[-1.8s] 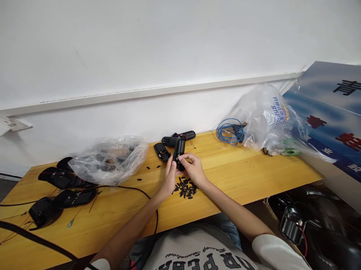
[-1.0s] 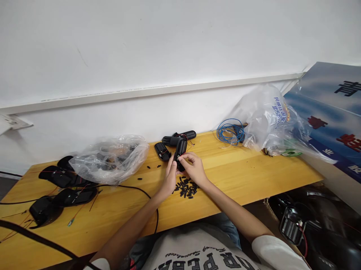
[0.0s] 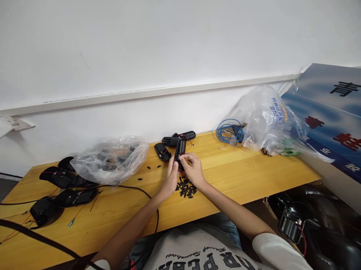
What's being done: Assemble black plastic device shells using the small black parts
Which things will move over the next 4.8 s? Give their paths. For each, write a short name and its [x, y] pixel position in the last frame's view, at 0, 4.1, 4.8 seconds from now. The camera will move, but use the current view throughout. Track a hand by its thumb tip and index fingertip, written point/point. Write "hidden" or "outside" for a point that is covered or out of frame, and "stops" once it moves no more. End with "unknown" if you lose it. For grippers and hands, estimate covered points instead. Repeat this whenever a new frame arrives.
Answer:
black plastic device shell: [180, 152] [170, 163] [164, 162]
left hand: [176, 160]/[176, 153] [176, 160]/[169, 158] [168, 158]/[165, 157]
right hand: [180, 157]/[179, 160] [213, 183]/[205, 177] [183, 173]/[181, 176]

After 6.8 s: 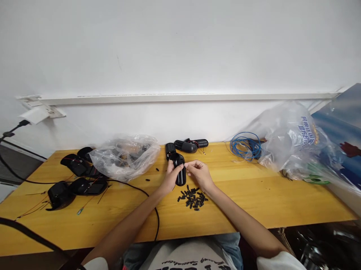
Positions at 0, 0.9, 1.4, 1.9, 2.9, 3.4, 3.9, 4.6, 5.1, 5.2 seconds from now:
black plastic device shell: [180, 170] [184, 165] [188, 161] [192, 163] [184, 171] [184, 170] [186, 170] [178, 166] [173, 166] [173, 167]
left hand: [183, 164]/[179, 161] [183, 159]/[184, 157] [192, 170]/[186, 153] [188, 173]/[192, 156] [184, 179]/[185, 165] [182, 176]/[182, 163] [183, 176]/[183, 163] [184, 168]/[180, 161] [177, 164]/[177, 163] [177, 165]/[177, 164]
right hand: [185, 164]/[187, 167] [188, 164]/[188, 160] [192, 166]/[192, 153] [196, 179]/[206, 152] [186, 181]/[190, 161] [184, 174]/[188, 158] [183, 173]/[188, 161] [185, 169]/[185, 162] [187, 184]/[188, 183] [187, 183]/[187, 184]

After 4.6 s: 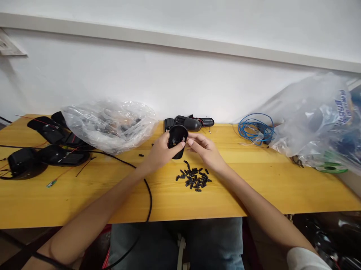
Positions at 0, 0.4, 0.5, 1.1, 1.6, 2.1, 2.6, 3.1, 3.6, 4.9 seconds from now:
black plastic device shell: [178, 140] [172, 140] [172, 140] [172, 141] [173, 143] [172, 142] [176, 143] [176, 145] [180, 151] [187, 152]
small black plastic part: hidden [186, 161] [186, 163] [188, 144] [189, 141] [187, 143] [186, 145] [184, 145] hidden hidden
left hand: [184, 142]/[180, 136] [178, 136]/[176, 138] [177, 137]/[176, 138] [178, 139]/[178, 140] [178, 142]/[175, 143] [176, 141]/[176, 140] [182, 143]/[179, 139] [183, 144]/[180, 139] [189, 160]/[184, 141] [183, 165]/[186, 147]
right hand: [187, 142]/[187, 136] [186, 162]/[187, 162] [186, 162]/[186, 163] [188, 147]/[187, 144] [189, 142]/[189, 139] [187, 145]/[187, 142] [188, 145]/[186, 141] [184, 145]/[186, 143] [185, 155]/[180, 140] [190, 168]/[197, 136]

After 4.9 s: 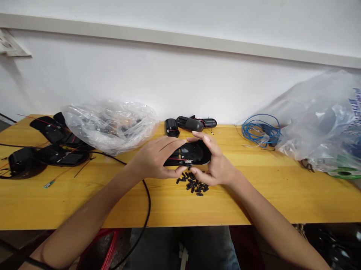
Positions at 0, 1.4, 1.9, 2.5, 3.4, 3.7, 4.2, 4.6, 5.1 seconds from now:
black plastic device shell: [187, 154] [187, 147] [188, 147] [187, 148] [246, 125] [243, 137] [250, 145] stops
black plastic device shell: [172, 127] [172, 127] [172, 127] [172, 127] [172, 127] [170, 131] [175, 136] [180, 135] [201, 123]
left hand: [183, 167]/[187, 148] [183, 153]/[183, 141] [184, 152]/[185, 140] [182, 158]/[185, 138] [169, 138]/[171, 137] [173, 137]/[172, 138] [163, 124]/[162, 126] [161, 126]/[163, 129] [183, 150]/[180, 135]
right hand: [191, 171]/[198, 136] [189, 151]/[191, 138] [190, 152]/[191, 137] [188, 159]/[188, 135] [241, 128]/[241, 118] [235, 138]/[240, 132] [182, 154]/[186, 129] [186, 146]/[188, 132] [213, 126]/[201, 133]

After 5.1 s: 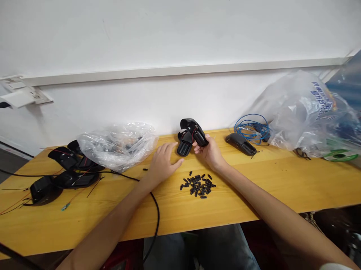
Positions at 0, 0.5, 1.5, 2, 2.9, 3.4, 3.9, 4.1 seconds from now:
black plastic device shell: [195, 131] [195, 132] [170, 153] [174, 156] [178, 160] [180, 162] [182, 165] [186, 166]
black plastic device shell: [184, 143] [173, 135] [181, 138] stops
left hand: [183, 158]/[179, 144] [170, 143]/[170, 136] [171, 146]/[174, 143] [176, 150]/[180, 150] [184, 155]/[182, 155] [185, 155]/[181, 153] unknown
right hand: [205, 132]/[196, 140] [207, 133]/[200, 140] [178, 169]/[173, 164] [192, 174]/[188, 174] [187, 155]/[189, 153] [185, 154]/[188, 155] [184, 162]/[183, 161] [185, 163]/[184, 162]

